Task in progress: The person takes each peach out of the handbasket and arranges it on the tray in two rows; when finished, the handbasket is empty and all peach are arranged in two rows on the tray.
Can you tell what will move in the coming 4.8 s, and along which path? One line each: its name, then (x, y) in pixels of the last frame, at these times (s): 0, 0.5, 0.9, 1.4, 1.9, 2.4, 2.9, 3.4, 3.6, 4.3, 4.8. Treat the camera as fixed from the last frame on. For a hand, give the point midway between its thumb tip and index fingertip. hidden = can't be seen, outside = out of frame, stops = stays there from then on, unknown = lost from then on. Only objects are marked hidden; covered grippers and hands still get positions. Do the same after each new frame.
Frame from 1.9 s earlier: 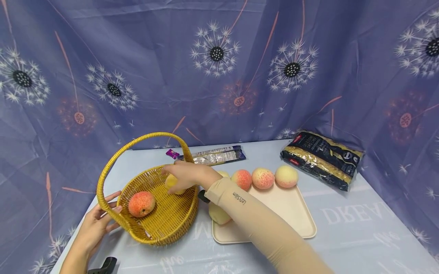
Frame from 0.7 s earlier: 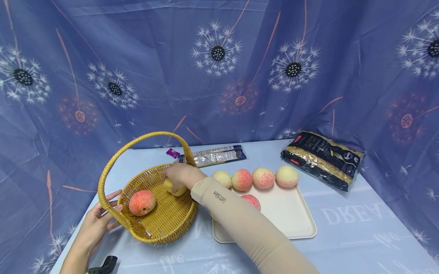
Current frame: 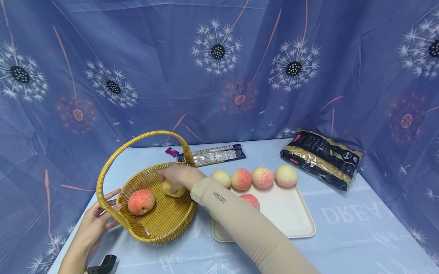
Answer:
yellow peach: (174, 187) (174, 191) (171, 187) (178, 180) (202, 170) (239, 170) (264, 180) (277, 193) (278, 198) (274, 203) (273, 203)
right hand: (166, 190) (165, 191) (163, 187) (170, 178) (198, 167) (238, 164) (265, 174) (277, 187) (277, 191) (273, 197) (272, 195)

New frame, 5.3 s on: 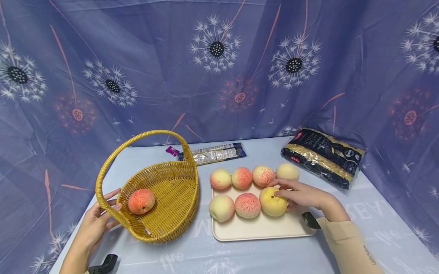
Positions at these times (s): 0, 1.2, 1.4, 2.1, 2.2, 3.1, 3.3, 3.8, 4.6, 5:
right hand: (272, 193) (275, 200) (275, 199) (277, 191) (274, 186) (183, 175) (162, 178) (132, 194) (131, 205) (132, 205)

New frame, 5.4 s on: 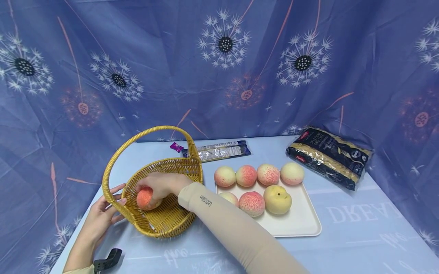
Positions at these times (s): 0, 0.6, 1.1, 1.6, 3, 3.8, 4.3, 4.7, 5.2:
red-orange peach: (148, 198) (152, 202) (152, 203) (153, 199) (203, 163) (259, 160) (286, 165) (302, 172) (311, 183)
right hand: (141, 202) (141, 199) (143, 202) (145, 198) (198, 161) (257, 157) (288, 161) (305, 168) (312, 179)

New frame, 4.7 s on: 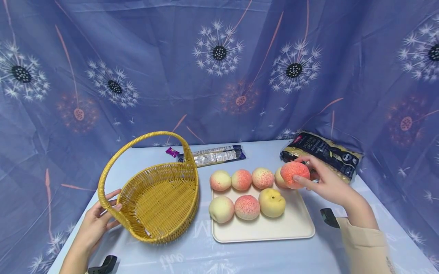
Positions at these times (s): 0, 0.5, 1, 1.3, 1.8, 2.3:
red-orange peach: (295, 175) (303, 185) (300, 194) (295, 199) stops
right hand: (298, 170) (305, 182) (301, 191) (296, 194) (296, 197) (299, 200)

